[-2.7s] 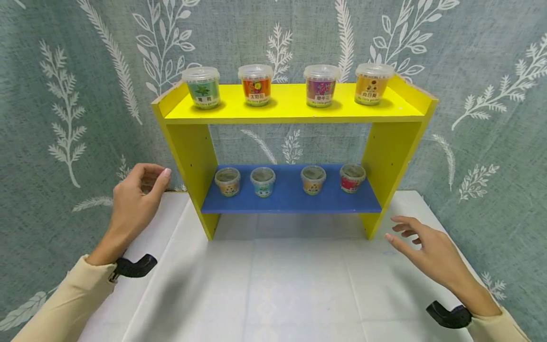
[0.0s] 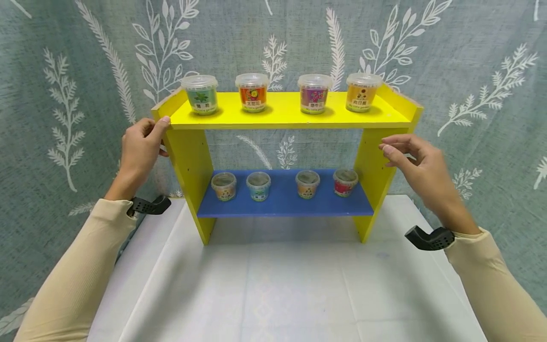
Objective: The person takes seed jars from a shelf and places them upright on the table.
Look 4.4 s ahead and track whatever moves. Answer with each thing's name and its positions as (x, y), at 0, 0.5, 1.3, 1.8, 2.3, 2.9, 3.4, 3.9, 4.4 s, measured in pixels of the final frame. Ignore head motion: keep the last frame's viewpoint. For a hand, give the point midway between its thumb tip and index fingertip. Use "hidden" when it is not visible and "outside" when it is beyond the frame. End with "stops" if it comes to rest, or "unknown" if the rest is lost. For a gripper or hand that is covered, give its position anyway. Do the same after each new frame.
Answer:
seed jar with yellow-orange label: (362, 93) (362, 93) (362, 93) (361, 94) (361, 94) (363, 93) (367, 95) (374, 100) (385, 106)
right hand: (375, 147) (373, 114) (372, 78) (363, 75) (358, 76) (359, 79) (361, 82) (373, 86) (380, 94)

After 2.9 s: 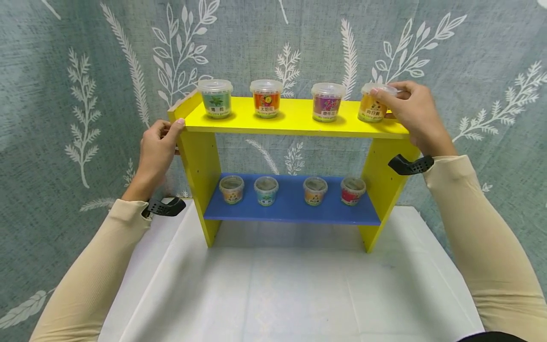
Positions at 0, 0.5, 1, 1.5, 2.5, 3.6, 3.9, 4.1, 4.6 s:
seed jar with yellow-orange label: (375, 103) (379, 104) (387, 110) (398, 116) (406, 150) (393, 206) (387, 218) (385, 224) (382, 237)
right hand: (373, 89) (375, 92) (387, 96) (395, 105) (405, 142) (390, 201) (383, 213) (380, 219) (378, 230)

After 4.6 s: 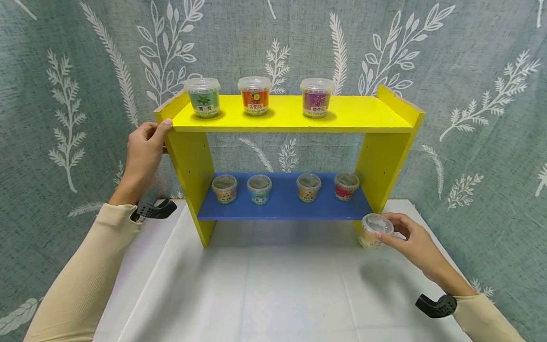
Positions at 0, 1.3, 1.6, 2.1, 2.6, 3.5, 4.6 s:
seed jar with yellow-orange label: (374, 231) (365, 253) (362, 256) (360, 259) (361, 262) stops
right hand: (371, 224) (361, 246) (359, 249) (357, 253) (357, 256) (366, 243) (372, 198)

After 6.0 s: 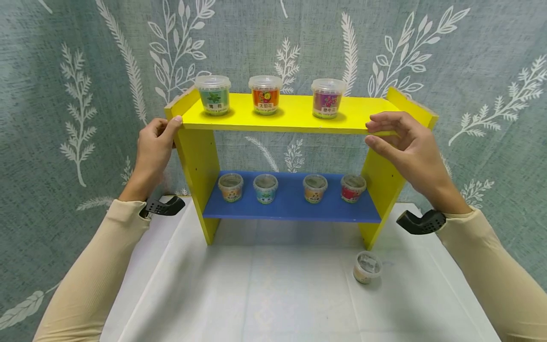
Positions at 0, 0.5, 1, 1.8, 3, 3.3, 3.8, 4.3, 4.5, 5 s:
seed jar with purple label: (327, 99) (327, 99) (327, 99) (328, 98) (329, 98) (332, 96) (341, 102) (349, 113) (353, 115) (357, 125)
right hand: (362, 130) (352, 109) (343, 93) (328, 84) (323, 85) (328, 82) (336, 90) (344, 103) (348, 106) (354, 114)

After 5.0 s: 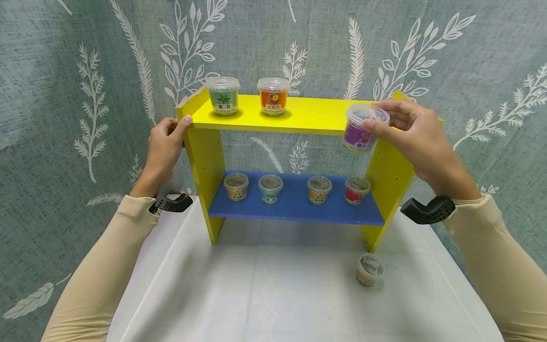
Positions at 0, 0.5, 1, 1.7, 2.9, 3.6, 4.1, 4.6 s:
seed jar with purple label: (363, 127) (366, 139) (366, 155) (361, 181) (347, 223) (347, 239) (346, 245) (344, 248)
right hand: (361, 117) (363, 127) (364, 144) (357, 172) (340, 216) (340, 234) (338, 239) (337, 242)

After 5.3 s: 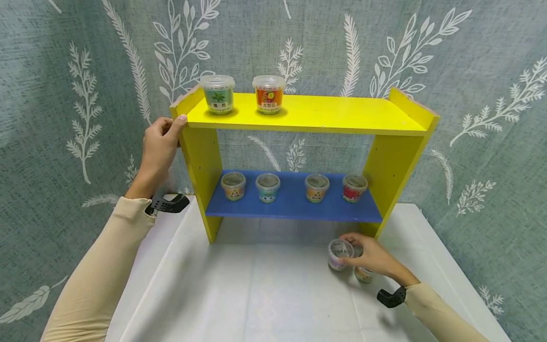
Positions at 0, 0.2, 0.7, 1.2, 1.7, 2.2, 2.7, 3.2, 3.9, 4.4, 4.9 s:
right hand: (332, 248) (331, 249) (332, 252) (333, 250) (338, 233) (337, 217) (328, 203) (312, 188) (289, 162) (278, 144) (269, 121)

